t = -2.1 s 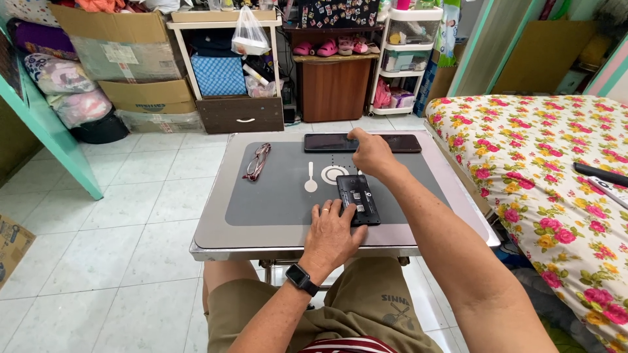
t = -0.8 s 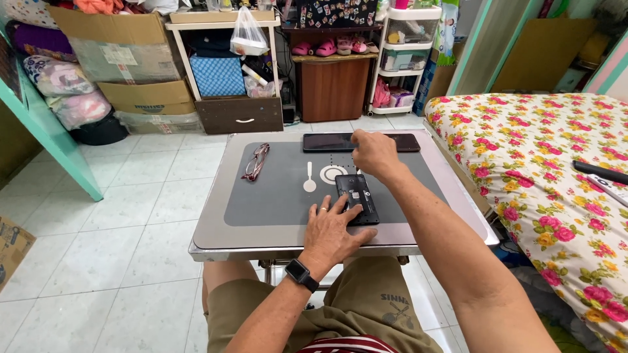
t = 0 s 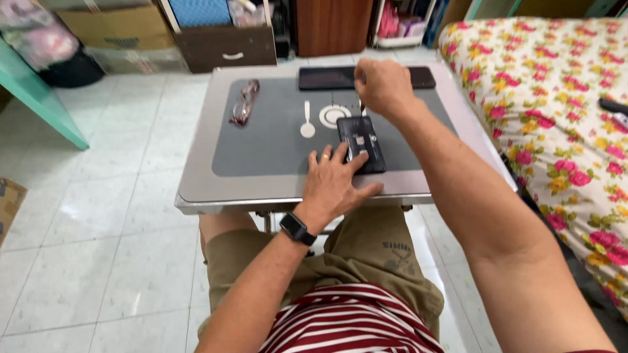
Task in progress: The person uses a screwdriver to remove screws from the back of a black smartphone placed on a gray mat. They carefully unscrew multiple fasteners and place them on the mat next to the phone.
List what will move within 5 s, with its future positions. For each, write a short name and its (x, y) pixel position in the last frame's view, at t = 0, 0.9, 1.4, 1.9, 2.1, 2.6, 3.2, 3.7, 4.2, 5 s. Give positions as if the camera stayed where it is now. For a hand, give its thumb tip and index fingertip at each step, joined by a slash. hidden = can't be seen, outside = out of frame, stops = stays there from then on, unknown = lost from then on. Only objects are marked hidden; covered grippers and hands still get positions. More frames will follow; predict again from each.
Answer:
gold precision screwdriver: (362, 93) (367, 92) (367, 92) (366, 92) (366, 91) (364, 92) (365, 92) (367, 90) (368, 93) (366, 106)
left hand: (380, 186)/(365, 155) (368, 173)/(364, 152) (368, 173)/(365, 153) (368, 173)/(365, 152) (367, 173)/(365, 153) (369, 173)/(365, 152) (374, 177)/(347, 142) (373, 192)/(354, 149) (368, 203)/(360, 155) (347, 178)/(353, 161)
right hand: (362, 80)/(360, 81) (368, 83)/(363, 73) (369, 82)/(364, 75) (366, 79)/(362, 75) (364, 81)/(362, 73) (366, 78)/(359, 77) (366, 84)/(360, 72) (366, 78)/(363, 75) (372, 80)/(364, 74) (361, 106)/(350, 93)

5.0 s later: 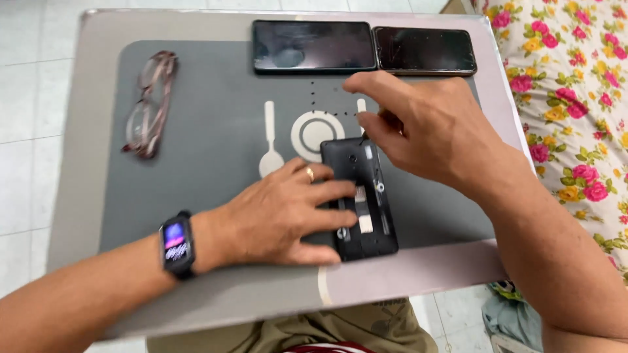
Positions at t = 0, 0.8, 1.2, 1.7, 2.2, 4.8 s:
gold precision screwdriver: (378, 116) (436, 80) (425, 78) (418, 76) (416, 79) hidden
left hand: (342, 258)/(351, 220) (328, 238)/(345, 205) (325, 226)/(336, 203) (320, 217)/(329, 197) (320, 218)/(327, 197) (310, 218)/(324, 194)
right hand: (368, 113)/(350, 88) (438, 55)/(436, 42) (433, 55)/(437, 45) (430, 59)/(431, 47) (429, 60)/(430, 50) unknown

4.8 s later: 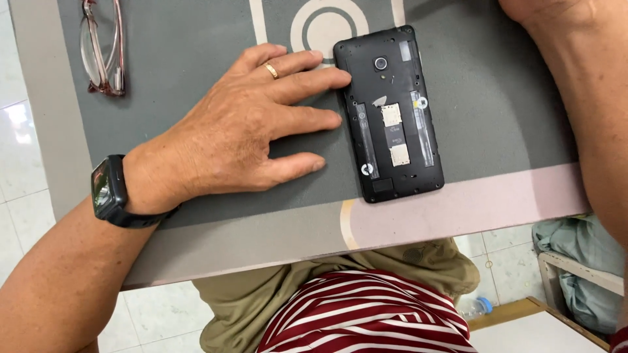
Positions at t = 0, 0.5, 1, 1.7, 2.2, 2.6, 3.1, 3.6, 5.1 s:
left hand: (320, 161)/(335, 130) (320, 161)/(335, 129) (325, 169)/(341, 134) (321, 176)/(335, 139) (315, 171)/(329, 142) (317, 167)/(331, 135) (318, 162)/(330, 130) (315, 157)/(325, 128) (321, 177)/(330, 150)

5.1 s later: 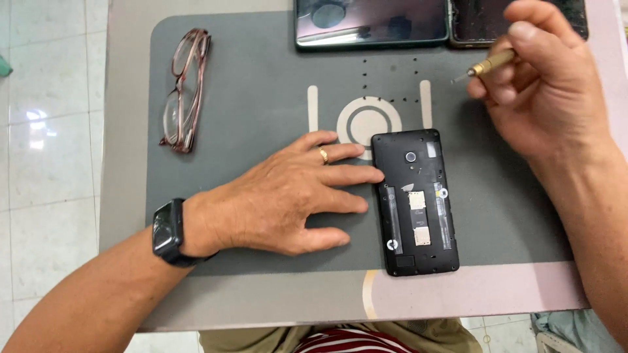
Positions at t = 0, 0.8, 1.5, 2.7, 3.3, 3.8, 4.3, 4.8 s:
gold precision screwdriver: (496, 61) (514, 20) (504, 43) (498, 31) (528, 70) (531, 63) (484, 66) (491, 59)
right hand: (511, 33)/(513, 15) (559, 25)/(521, 14) (527, 31)/(525, 38) (507, 26)/(504, 22) (504, 65)/(514, 31) (516, 54)/(535, 26) (483, 53)/(507, 32) (493, 45)/(515, 24)

